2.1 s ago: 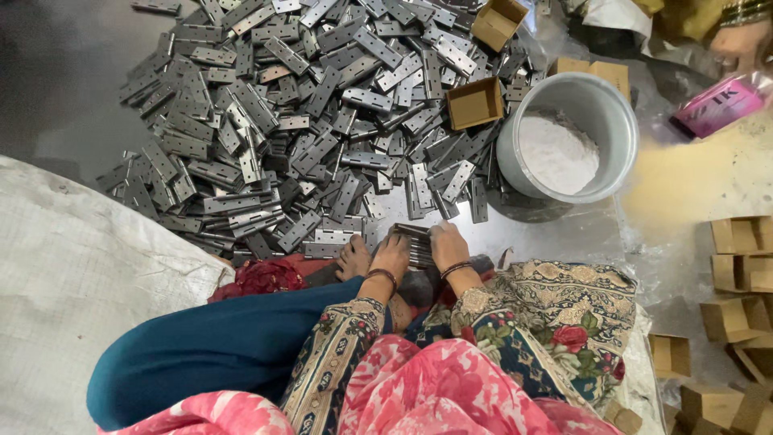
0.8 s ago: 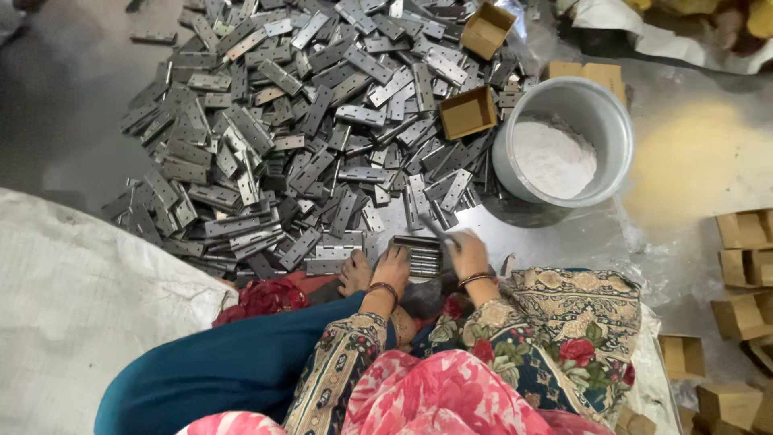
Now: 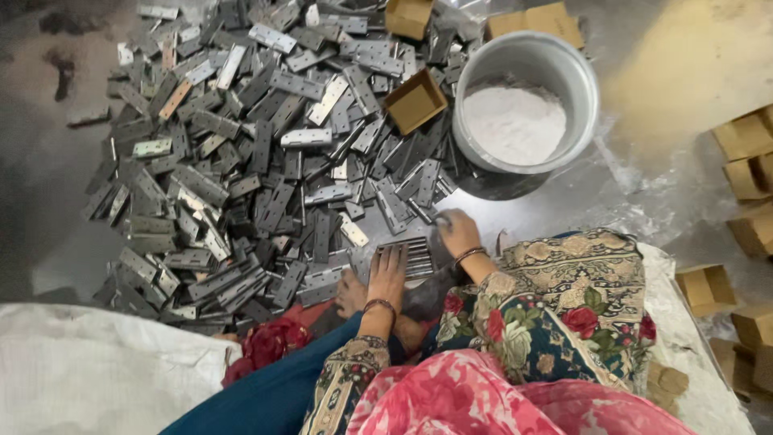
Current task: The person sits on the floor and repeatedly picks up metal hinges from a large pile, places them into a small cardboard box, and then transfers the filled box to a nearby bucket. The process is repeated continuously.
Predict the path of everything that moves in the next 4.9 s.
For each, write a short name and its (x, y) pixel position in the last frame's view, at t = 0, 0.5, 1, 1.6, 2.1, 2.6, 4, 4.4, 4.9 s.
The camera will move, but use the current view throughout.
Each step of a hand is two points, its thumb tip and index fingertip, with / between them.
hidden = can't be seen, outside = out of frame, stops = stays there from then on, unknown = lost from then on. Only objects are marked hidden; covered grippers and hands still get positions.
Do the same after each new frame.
small cardboard box: (406, 260) (332, 302) (320, 416) (346, 317) (369, 267) (374, 321) (314, 330) outside outside
metal hinge: (425, 214) (430, 224) (411, 241) (399, 240) (403, 239) (403, 234) hidden hidden hidden
left hand: (401, 279)/(401, 244) (398, 271)/(403, 242) (406, 285)/(391, 244) (399, 281)/(386, 246) (403, 283)/(388, 245) (403, 282)/(390, 252) (410, 279)/(395, 245) (389, 267)/(378, 247) (359, 264)/(350, 247)
right hand: (439, 223)/(440, 217) (431, 215)/(435, 208) (438, 247)/(434, 237) (418, 244)/(419, 235) (418, 240)/(421, 232) (417, 234)/(418, 225) (522, 125)/(524, 118) (426, 222)/(431, 208) (400, 264)/(388, 248)

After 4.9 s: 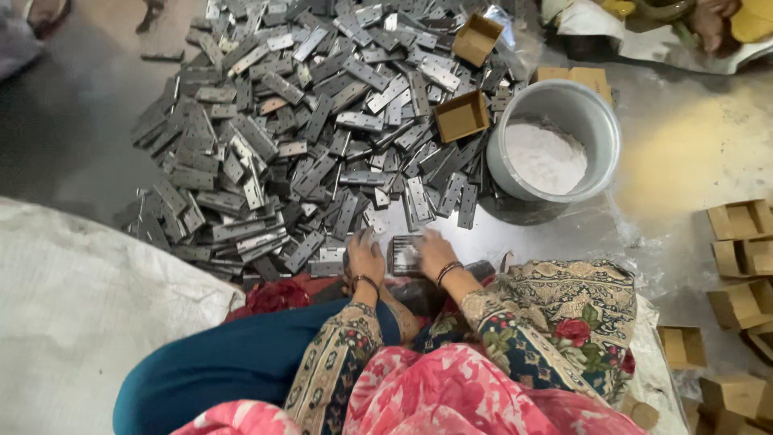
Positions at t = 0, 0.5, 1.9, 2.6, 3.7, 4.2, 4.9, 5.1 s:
small cardboard box: (407, 255) (542, 178) (652, 77) stops
small cardboard box: (461, 116) (461, 116) (413, 259) (404, 252) (407, 250) (410, 251) (405, 258) (404, 251)
metal hinge: (467, 205) (467, 205) (467, 205) (407, 247) (404, 255) hidden hidden hidden
left hand: (375, 244)/(371, 227) (388, 228)/(392, 211) (401, 277)/(406, 267) (395, 277)/(395, 273) (400, 273)/(401, 270) (398, 272)/(401, 260) (403, 284)/(398, 272) (397, 270)/(396, 264)
right hand: (414, 251)/(407, 235) (425, 253)/(418, 247) (466, 230)/(478, 223) (419, 255)/(417, 250) (413, 258)/(412, 254) (417, 267)/(417, 268) (419, 216)/(419, 190) (447, 220)/(446, 210)

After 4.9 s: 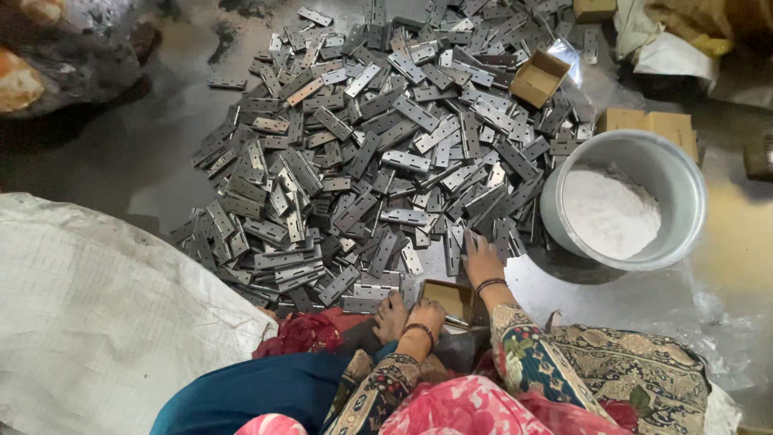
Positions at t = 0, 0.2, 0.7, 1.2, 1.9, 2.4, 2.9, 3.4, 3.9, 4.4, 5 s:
metal hinge: (501, 239) (501, 240) (441, 285) hidden hidden hidden hidden hidden hidden hidden hidden
metal hinge: hidden hidden (510, 247) (511, 251) (501, 278) (445, 295) hidden hidden hidden hidden hidden
metal hinge: hidden hidden hidden hidden (438, 253) (438, 253) (436, 258) (467, 269) hidden hidden hidden
metal hinge: hidden hidden hidden hidden (460, 238) (460, 238) (460, 238) (460, 238) (460, 241) (490, 268) hidden
left hand: (440, 329)/(437, 315) (435, 313)/(435, 306) (436, 314)/(435, 301) (439, 320)/(437, 302) (440, 317)/(437, 304) (433, 314)/(438, 295) (436, 319)/(436, 302) (438, 317)/(439, 303) (442, 308)/(444, 298) (442, 318)/(440, 297) (434, 307)/(441, 288)
right hand: (465, 261)/(468, 233) (495, 267)/(495, 257) (461, 296)/(457, 290) (491, 269)/(489, 259) (506, 276)/(511, 269) (461, 300)/(455, 299) (455, 258)/(453, 256) (474, 289)/(477, 284) (459, 266)/(465, 261) (506, 284)/(507, 278) (454, 301)/(454, 302)

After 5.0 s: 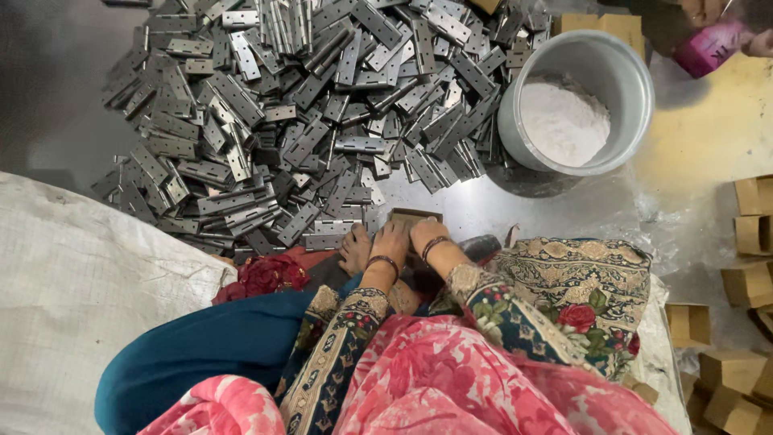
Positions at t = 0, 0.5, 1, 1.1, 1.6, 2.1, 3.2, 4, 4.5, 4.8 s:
small cardboard box: (415, 230) (415, 232) (415, 231) (413, 231) (416, 234) (415, 232) (414, 239) (410, 236) stops
metal hinge: (425, 170) (421, 168) (443, 197) (410, 217) hidden hidden hidden hidden hidden hidden
metal hinge: hidden hidden (441, 171) (441, 171) (434, 165) (471, 204) hidden hidden hidden hidden
metal hinge: hidden hidden hidden hidden hidden (459, 165) (453, 161) (497, 199) (398, 220) (400, 216)
left hand: (401, 243)/(407, 223) (411, 256)/(412, 229) (408, 254)/(408, 230) (406, 256)/(406, 232) (410, 256)/(409, 228) (407, 252)/(407, 225) (403, 248)/(404, 220) stops
right hand: (420, 235)/(420, 236) (436, 194)/(436, 184) (454, 213)/(456, 206) (437, 225)/(435, 223) (444, 187)/(447, 177) (479, 221)/(482, 218) (444, 179)/(440, 160) (490, 214)/(495, 207) (416, 225)/(414, 226) (419, 225)/(414, 222)

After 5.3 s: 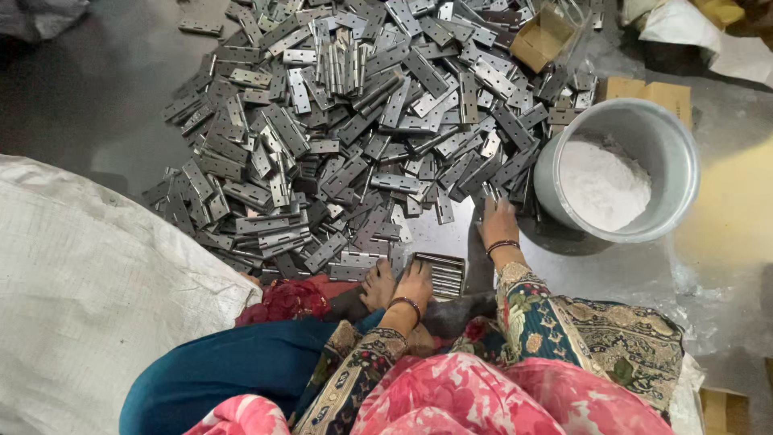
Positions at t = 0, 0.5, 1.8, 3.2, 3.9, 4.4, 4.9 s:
metal hinge: (493, 197) (482, 256) (447, 256) hidden hidden hidden hidden
metal hinge: hidden (492, 218) (492, 218) (495, 230) (442, 260) (436, 259) (443, 255)
left hand: (428, 298)/(425, 275) (428, 299)/(422, 276) (431, 297)/(428, 266) (429, 295)/(429, 260) (430, 296)/(428, 264) (431, 298)/(423, 258) (432, 295)/(424, 267)
right hand: (477, 223)/(489, 202) (498, 269)/(497, 262) (472, 268)/(467, 260) (491, 254)/(511, 234) (474, 278)/(470, 267) (459, 274)/(450, 263) (461, 266)/(467, 260)

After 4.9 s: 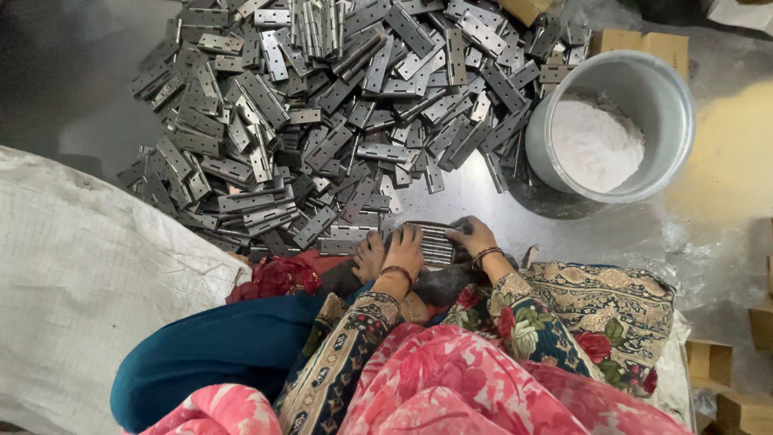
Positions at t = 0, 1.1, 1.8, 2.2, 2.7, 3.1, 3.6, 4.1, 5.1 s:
small cardboard box: (429, 243) (447, 235) (439, 224) (432, 239) (451, 241) (587, 203) outside stops
small cardboard box: (527, 8) (527, 8) (527, 8) (527, 8) (527, 8) (527, 8) outside (458, 103) (434, 227)
left hand: (421, 265)/(412, 238) (420, 264)/(419, 223) (420, 249)/(415, 212) (395, 241)/(390, 209) (401, 238)/(401, 204) (460, 137)/(471, 112) (535, 45)/(537, 29) (484, 136)/(489, 128) (431, 261)/(433, 244)
right hand: (449, 235)/(456, 230) (573, 154)/(575, 140) (587, 153)/(595, 149) (440, 223)/(439, 210) (434, 261)/(411, 227) (549, 253)/(509, 225) (630, 201)/(636, 190) (617, 211)/(613, 203) (484, 141)/(484, 109)

